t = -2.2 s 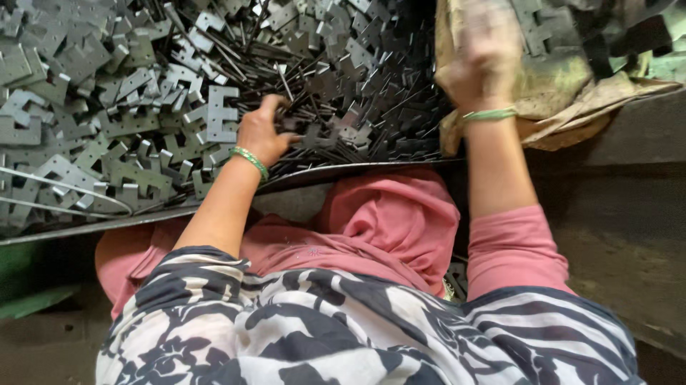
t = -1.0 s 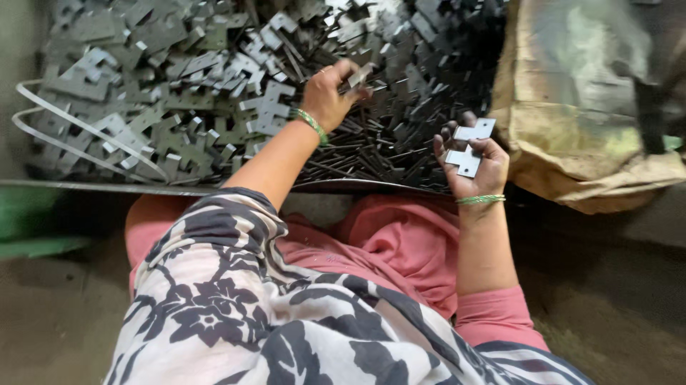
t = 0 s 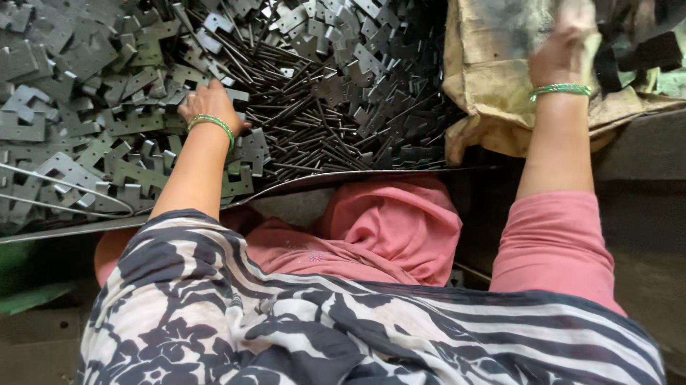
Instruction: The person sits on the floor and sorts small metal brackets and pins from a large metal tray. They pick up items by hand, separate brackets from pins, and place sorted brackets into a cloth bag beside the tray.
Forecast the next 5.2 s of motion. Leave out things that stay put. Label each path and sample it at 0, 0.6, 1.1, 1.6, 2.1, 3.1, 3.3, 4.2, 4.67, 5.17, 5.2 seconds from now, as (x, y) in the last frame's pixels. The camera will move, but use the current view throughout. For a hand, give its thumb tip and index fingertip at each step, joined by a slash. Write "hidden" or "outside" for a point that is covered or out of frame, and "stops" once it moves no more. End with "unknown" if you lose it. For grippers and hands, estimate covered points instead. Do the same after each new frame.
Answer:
notched metal bracket: (411, 84) (539, 33) (539, 33) (539, 33) (539, 33) hidden hidden hidden hidden hidden hidden
notched metal bracket: (230, 98) (223, 99) (224, 100) (268, 93) (269, 152) (503, 33) (544, 30) hidden hidden hidden hidden
notched metal bracket: hidden (359, 96) (369, 125) (362, 158) (334, 117) hidden hidden hidden hidden hidden hidden
notched metal bracket: hidden hidden hidden hidden hidden (224, 124) (253, 126) (265, 99) (162, 155) (189, 157) (188, 158)
notched metal bracket: hidden hidden hidden hidden hidden hidden hidden hidden (379, 106) (388, 65) (403, 55)
left hand: (246, 124)/(212, 85) (237, 121)/(231, 107) (193, 112)/(208, 99) (264, 94)/(266, 87) (272, 119)/(285, 114) (230, 141)/(217, 127) (240, 107)/(247, 105) (270, 101)/(265, 100) (172, 122)/(174, 117) (219, 133)/(219, 121) (220, 133)/(219, 122)
right hand: (555, 40)/outside (371, 122)/(362, 116) (366, 130)/(364, 110) (373, 152)/(369, 135) (344, 143)/(343, 115) (485, 43)/(479, 28) (390, 109)/(390, 75) (385, 129)/(385, 95) (385, 116)/(380, 111) (408, 64)/(409, 54) (421, 61)/(423, 49)

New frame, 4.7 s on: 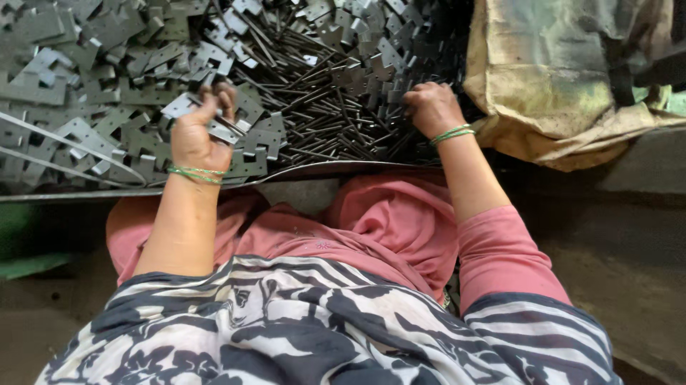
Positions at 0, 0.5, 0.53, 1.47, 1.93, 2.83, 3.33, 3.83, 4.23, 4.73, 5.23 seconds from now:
notched metal bracket: (204, 118) (231, 122) (230, 123) (372, 108) (576, 35) (583, 35) hidden hidden hidden hidden hidden
notched metal bracket: (409, 102) (428, 59) (446, 51) (367, 109) hidden hidden hidden hidden hidden hidden hidden
notched metal bracket: hidden hidden hidden hidden (257, 90) (336, 61) (281, 64) (366, 112) outside (605, 32) (605, 32)
notched metal bracket: hidden hidden hidden hidden hidden (402, 99) (425, 93) (361, 108) hidden hidden hidden
notched metal bracket: hidden hidden hidden hidden hidden hidden hidden (248, 144) (273, 129) (303, 88) (325, 123)
left hand: (209, 90)/(212, 86) (254, 107)/(255, 95) (254, 107)/(255, 96) (316, 131)/(292, 112) (268, 118)/(252, 94) (332, 65)/(334, 57) (293, 34)/(301, 34) (342, 137)/(336, 112) (264, 147)/(266, 118) (295, 91)/(299, 78) (305, 124)/(309, 118)
right hand: (414, 113)/(409, 107) (448, 60)/(451, 51) (462, 59)/(467, 48) (395, 119)/(393, 90) (589, 62)/(599, 20) (418, 98)/(417, 76) (425, 116)/(435, 89) (396, 126)/(395, 94) (600, 27)/outside (387, 76)/(374, 56) (400, 69)/(386, 57)

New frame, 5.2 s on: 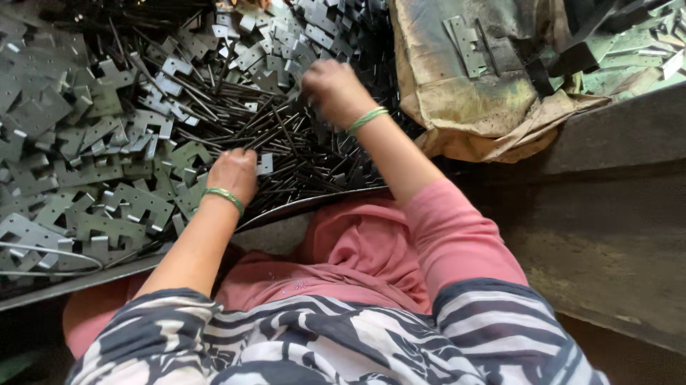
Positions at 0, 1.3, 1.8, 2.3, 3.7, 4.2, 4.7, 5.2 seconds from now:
notched metal bracket: (466, 46) (466, 46) (466, 46) (466, 46) (466, 46) (466, 46) (456, 16) (428, 59)
notched metal bracket: (263, 164) (326, 133) (506, 39) (518, 26) hidden hidden hidden hidden
left hand: (247, 168)/(250, 161) (287, 185)/(283, 150) (231, 201)/(217, 176) (227, 194)/(222, 181) (230, 196)/(224, 186) (233, 196)/(228, 189) (234, 188)/(229, 182) (187, 184)/(170, 164)
right hand: (319, 97)/(302, 90) (352, 149)/(346, 121) (511, 60)/(507, 29) (448, 55)/(469, 40) (549, 39)/(567, 21) (494, 41)/(485, 28) (437, 36)/(466, 20) (297, 173)/(292, 146)

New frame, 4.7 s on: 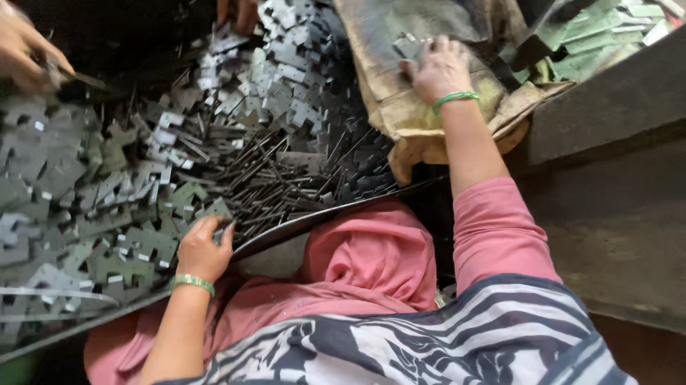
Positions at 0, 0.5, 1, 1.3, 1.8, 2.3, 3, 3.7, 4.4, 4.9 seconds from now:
notched metal bracket: (409, 48) (378, 94) (378, 94) hidden hidden hidden hidden hidden hidden hidden
notched metal bracket: (218, 214) (218, 214) (157, 212) (109, 204) (262, 178) (207, 208) (411, 25) (414, 59) stops
notched metal bracket: hidden hidden (283, 163) (299, 159) (326, 160) (284, 159) hidden hidden hidden hidden
notched metal bracket: hidden hidden hidden hidden hidden hidden (171, 202) (121, 195) (209, 194) (260, 190)
notched metal bracket: hidden hidden hidden hidden hidden hidden hidden (298, 157) (315, 148) (268, 189)
left hand: (230, 225)/(226, 220) (188, 225)/(172, 209) (223, 223)/(208, 199) (127, 181)/(134, 173) (257, 178)/(262, 169) (211, 173)/(230, 168) (211, 230)/(194, 207) (161, 169)/(158, 161) (229, 169)/(238, 167) (263, 199)/(250, 186)
right hand: (404, 62)/(430, 44) (288, 205)/(279, 180) (301, 172)/(284, 148) (307, 167)/(296, 157) (330, 152)/(335, 144) (291, 178)/(281, 146) (405, 56)/(401, 32) (301, 162)/(292, 152) (322, 162)/(324, 139) (287, 186)/(277, 163)

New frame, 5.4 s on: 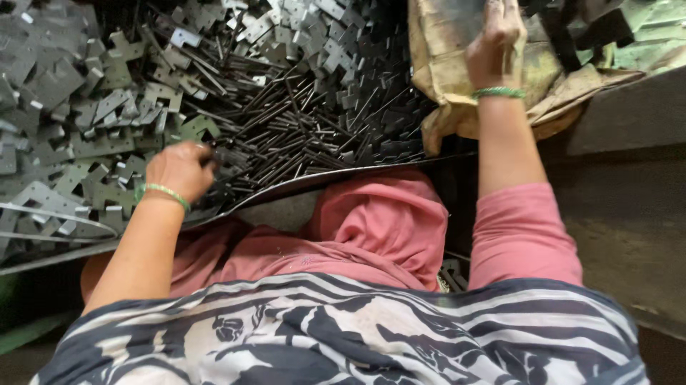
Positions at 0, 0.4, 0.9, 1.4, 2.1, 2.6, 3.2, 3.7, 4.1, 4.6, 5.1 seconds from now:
notched metal bracket: (387, 77) (469, 18) (469, 18) hidden hidden hidden hidden hidden hidden hidden hidden
notched metal bracket: (214, 160) (247, 148) (246, 133) (201, 110) (422, 12) (473, 15) (473, 15) (473, 15) hidden hidden hidden
notched metal bracket: hidden hidden (325, 97) (351, 97) hidden hidden hidden hidden hidden hidden hidden
notched metal bracket: hidden hidden hidden hidden (185, 185) (190, 143) (208, 149) (156, 112) (249, 163) (352, 89) (461, 11)
notched metal bracket: hidden hidden hidden hidden hidden hidden (301, 63) (329, 100) (278, 164) hidden hidden
notched metal bracket: hidden hidden hidden hidden hidden hidden hidden hidden hidden (187, 134) (199, 120)
left hand: (216, 163)/(210, 152) (240, 125)/(237, 131) (244, 151)/(246, 134) (231, 106)/(233, 100) (214, 197)/(203, 172) (194, 128)/(197, 121) (211, 158)/(212, 145) (200, 100)/(200, 93) (258, 130)/(277, 132) (201, 169)/(214, 158) (212, 129)/(205, 111)
right hand: (493, 17)/outside (348, 92)/(339, 73) (329, 100)/(321, 93) (352, 96)/(349, 77) (418, 43)/(426, 11) (355, 51)/(355, 29) (311, 81)/(310, 68) (345, 120)/(338, 93) (288, 168)/(268, 137) (484, 4)/outside (347, 122)/(339, 122)

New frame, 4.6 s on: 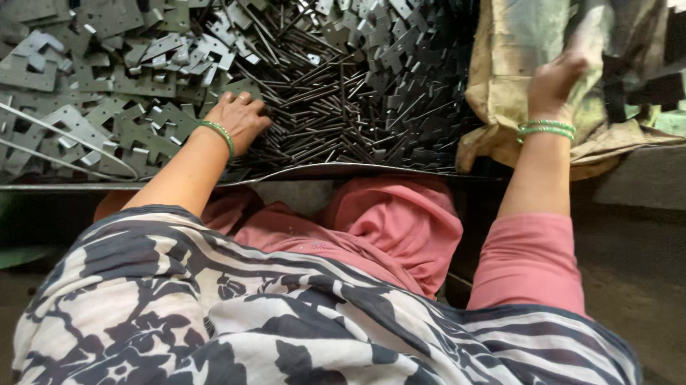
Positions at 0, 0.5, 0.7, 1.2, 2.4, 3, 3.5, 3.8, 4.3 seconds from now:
notched metal bracket: (427, 93) (547, 49) (547, 49) (547, 49) hidden hidden hidden hidden hidden
notched metal bracket: (244, 94) (264, 83) (248, 41) (297, 119) hidden (556, 53) hidden hidden hidden
notched metal bracket: hidden (391, 107) (384, 109) (414, 102) hidden hidden hidden hidden hidden
notched metal bracket: hidden hidden hidden hidden (208, 132) (273, 64) (300, 97) (289, 85) (298, 133)
notched metal bracket: hidden hidden hidden hidden hidden hidden (394, 101) (370, 125) (335, 110)
left hand: (247, 132)/(261, 125) (278, 94)/(279, 76) (230, 46)/(217, 32) (280, 114)/(291, 106) (214, 153)/(181, 107) (255, 90)/(245, 70) (284, 99)/(286, 89) (283, 99)/(280, 85) (277, 92)/(309, 94)
right hand: (560, 49)/(574, 23) (397, 124)/(389, 122) (394, 127)/(387, 124) (428, 87)/(423, 86) (558, 51)/(570, 8) (391, 105)/(384, 101) (410, 105)/(424, 77) (381, 145)/(380, 127) (348, 136)/(349, 113)

